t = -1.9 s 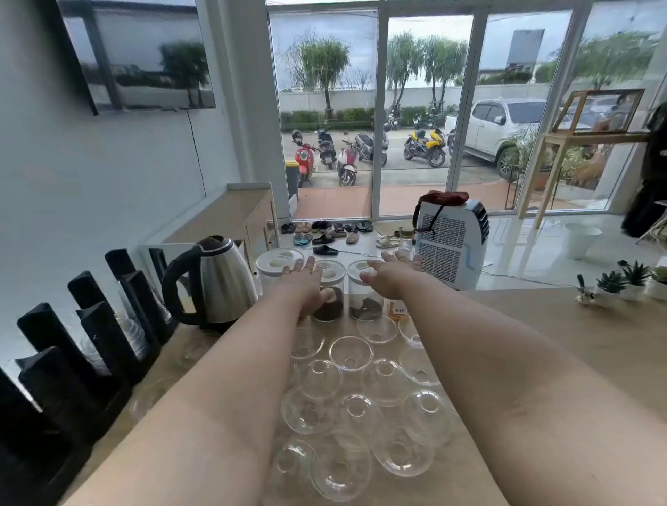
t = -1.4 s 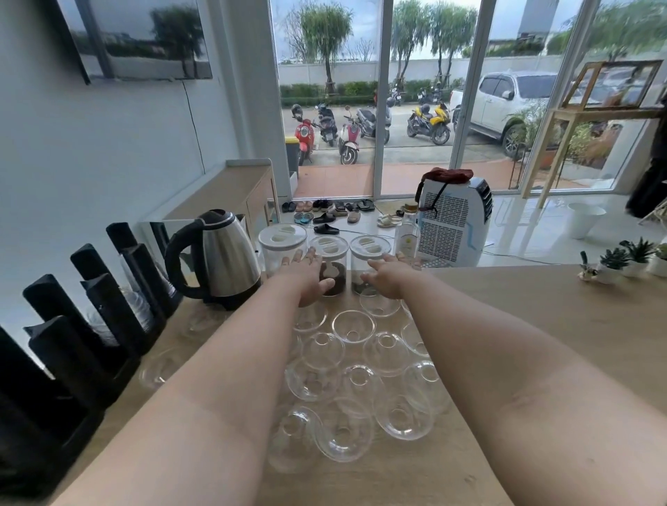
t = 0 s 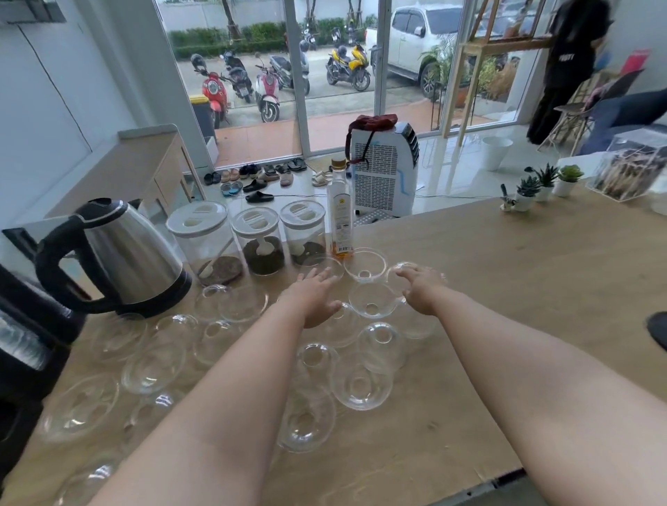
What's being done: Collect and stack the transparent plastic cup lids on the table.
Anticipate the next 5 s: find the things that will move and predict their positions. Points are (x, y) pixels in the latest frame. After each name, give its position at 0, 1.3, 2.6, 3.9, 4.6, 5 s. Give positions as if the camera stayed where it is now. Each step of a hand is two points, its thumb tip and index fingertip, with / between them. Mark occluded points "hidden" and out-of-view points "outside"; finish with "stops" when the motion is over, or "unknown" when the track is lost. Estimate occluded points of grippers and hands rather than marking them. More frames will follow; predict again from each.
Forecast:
clear plastic dome lid: (272, 337) (272, 337) (265, 336) (277, 322) (273, 336) (271, 334)
clear plastic dome lid: (338, 327) (338, 327) (330, 309) (279, 318) (270, 333) (269, 332)
left hand: (341, 301)/(337, 269) (301, 348)/(287, 311) (270, 353)/(246, 308) (249, 329)/(260, 316) (246, 341)/(246, 330) (269, 331)/(245, 320)
right hand: (408, 290)/(396, 270) (343, 337)/(328, 300) (331, 333)/(326, 284) (288, 346)/(284, 284) (299, 351)/(285, 309) (300, 344)/(283, 307)

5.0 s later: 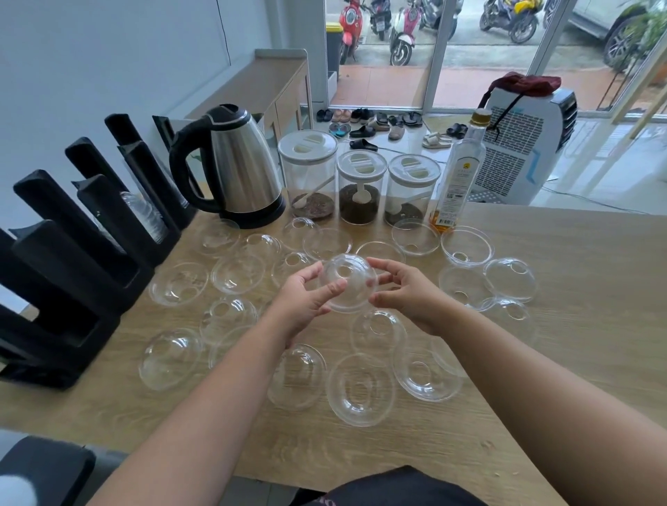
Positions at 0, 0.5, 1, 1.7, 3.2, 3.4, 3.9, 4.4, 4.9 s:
clear plastic dome lid: (309, 321) (309, 321) (297, 319) (280, 316) (329, 277) (343, 291) (342, 295) (342, 295) hidden
clear plastic dome lid: (378, 334) (378, 334) (378, 334) (372, 332) (344, 289) (342, 293) (342, 293) (342, 293) hidden
clear plastic dome lid: (378, 256) (378, 256) (378, 256) (378, 256) (378, 256) (378, 256) (376, 226) (343, 289) (337, 291)
clear plastic dome lid: (326, 242) (326, 242) (326, 242) (326, 242) (326, 242) (326, 242) (326, 242) (333, 244) (320, 229)
left hand: (348, 280)/(325, 261) (341, 277)/(328, 261) (344, 293)/(327, 269) (298, 332)/(294, 287) (342, 298)/(330, 248) (357, 308)/(349, 258) (339, 268)/(329, 239) (324, 264)/(325, 259) (316, 248)/(316, 247)
right hand: (371, 304)/(365, 262) (366, 284)/(357, 267) (361, 294)/(358, 275) (370, 347)/(353, 306) (348, 315)/(350, 249) (380, 296)/(373, 245) (387, 237)/(381, 234) (370, 275)/(360, 268) (316, 292)/(323, 254)

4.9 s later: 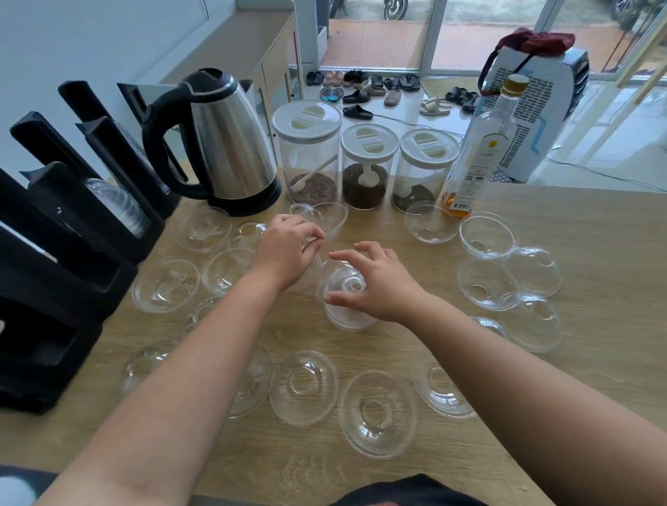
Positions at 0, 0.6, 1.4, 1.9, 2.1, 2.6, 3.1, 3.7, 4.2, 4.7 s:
clear plastic dome lid: (324, 220) (313, 213) (304, 221) (348, 260) (353, 280) (360, 289) (363, 291) hidden hidden hidden
clear plastic dome lid: (431, 222) (431, 222) (431, 222) (431, 222) (431, 222) (427, 225) (375, 264) (362, 291) stops
clear plastic dome lid: (488, 283) (488, 283) (488, 283) (488, 283) (488, 283) (488, 283) (488, 283) (486, 283) (485, 283) (435, 257)
left hand: (320, 243)/(320, 241) (314, 235)/(318, 230) (307, 237)/(311, 233) (317, 261)/(325, 253) (323, 270)/(327, 263) (363, 275)/(353, 252) (385, 311)/(330, 236) (376, 300)/(359, 257) (399, 454)/(395, 393) (373, 418)/(371, 411)
right hand: (325, 297)/(330, 251) (352, 307)/(365, 280) (347, 308)/(337, 256) (374, 283)/(382, 232) (395, 270)/(395, 229) (434, 245)/(429, 249) (401, 278)/(392, 253) (437, 271)/(433, 258) (465, 301)/(478, 298) (455, 268)/(449, 249)

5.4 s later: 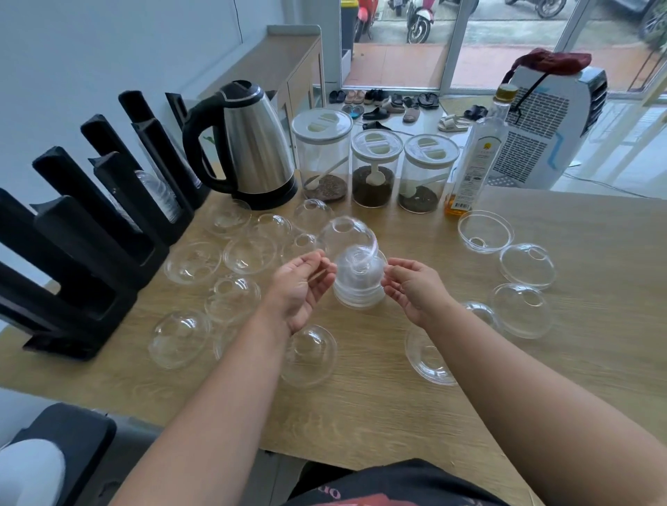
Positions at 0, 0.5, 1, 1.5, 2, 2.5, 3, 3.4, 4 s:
clear plastic dome lid: (347, 243) (355, 269) (358, 273) (353, 270) (353, 270) (353, 270) (353, 270) hidden hidden
clear plastic dome lid: (429, 357) (429, 357) (429, 357) (429, 357) (450, 363) (411, 326) (416, 338) (386, 262) (362, 268)
clear plastic dome lid: (477, 318) (477, 318) (477, 318) (477, 318) (477, 329) (484, 334) (478, 345) (472, 307) (398, 240)
left hand: (319, 255)/(325, 254) (328, 273)/(326, 271) (335, 275)/(337, 255) (348, 264)/(347, 242) (435, 399)/(456, 361) (391, 319)/(384, 301) (435, 366)/(420, 306) (399, 291)/(377, 233) (382, 283)/(362, 236)
right hand: (384, 271)/(387, 265) (387, 265)/(385, 256) (363, 253)/(366, 250) (428, 237)/(429, 225) (481, 362)/(452, 298) (474, 360)/(461, 302) (471, 370)/(456, 311) (465, 332)/(458, 271) (383, 266)/(391, 211)

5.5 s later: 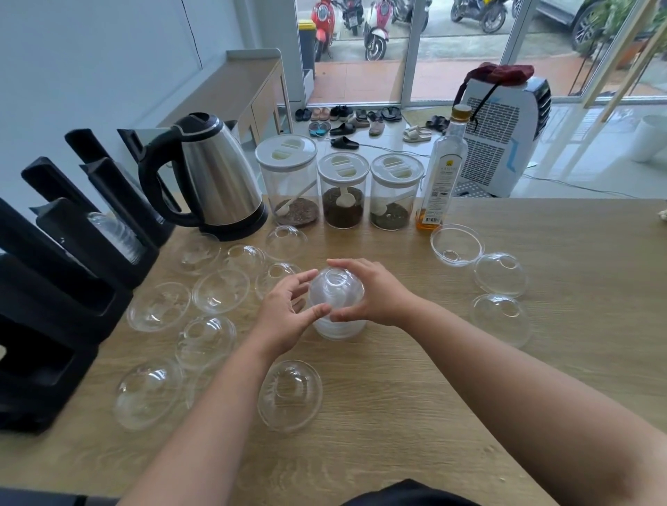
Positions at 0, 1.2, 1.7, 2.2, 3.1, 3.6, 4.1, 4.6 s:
clear plastic dome lid: (456, 245) (455, 253) (441, 248) (326, 273) (337, 288) (334, 301) hidden hidden
clear plastic dome lid: (500, 319) (506, 322) (496, 309) (422, 287) (363, 255) (333, 289) stops
clear plastic dome lid: (290, 395) (290, 395) (290, 395) (290, 395) (290, 395) (290, 395) (293, 400) (323, 365)
left hand: (331, 309)/(319, 272) (437, 272)/(461, 268) (427, 259)/(434, 228) (352, 287)/(315, 245) (340, 279)/(312, 245) (307, 344)/(283, 289) (309, 439)/(301, 339) (333, 408)/(329, 318)
right hand: (330, 317)/(329, 258) (482, 336)/(502, 297) (474, 325)/(497, 284) (407, 309)/(421, 258) (356, 281)/(358, 220) (331, 307)/(322, 259) (398, 275)/(406, 231) (477, 280)/(500, 253)

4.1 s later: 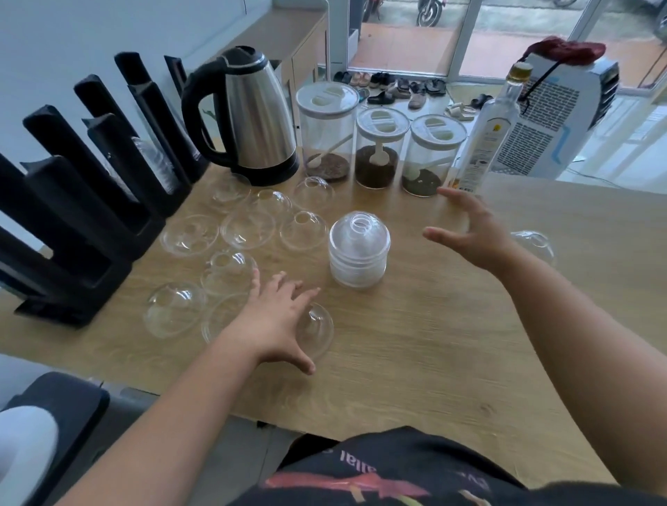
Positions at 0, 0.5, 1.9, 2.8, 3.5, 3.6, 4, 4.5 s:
clear plastic dome lid: (306, 332) (341, 296) (361, 235) (351, 253) hidden hidden hidden hidden
clear plastic dome lid: (533, 246) (524, 250) (386, 199) (350, 234) stops
clear plastic dome lid: (226, 320) (226, 320) hidden (243, 325) (175, 278) (174, 275) (195, 246) (287, 194)
clear plastic dome lid: (229, 273) (229, 273) (229, 273) (229, 273) (231, 269) (235, 272) (262, 233) (347, 206)
left hand: (317, 370)/(320, 282) (345, 340)/(352, 258) (378, 261)/(343, 185) (234, 371)/(266, 283) (185, 305)/(145, 243) (172, 296)/(137, 243) (139, 238)/(178, 230) (235, 176)/(264, 183)
right hand: (425, 233)/(439, 191) (503, 254)/(531, 230) (375, 225)/(376, 173) (310, 245)/(306, 186) (227, 285)/(217, 252) (224, 285)/(220, 256) (255, 266)/(264, 249) (331, 222)/(363, 194)

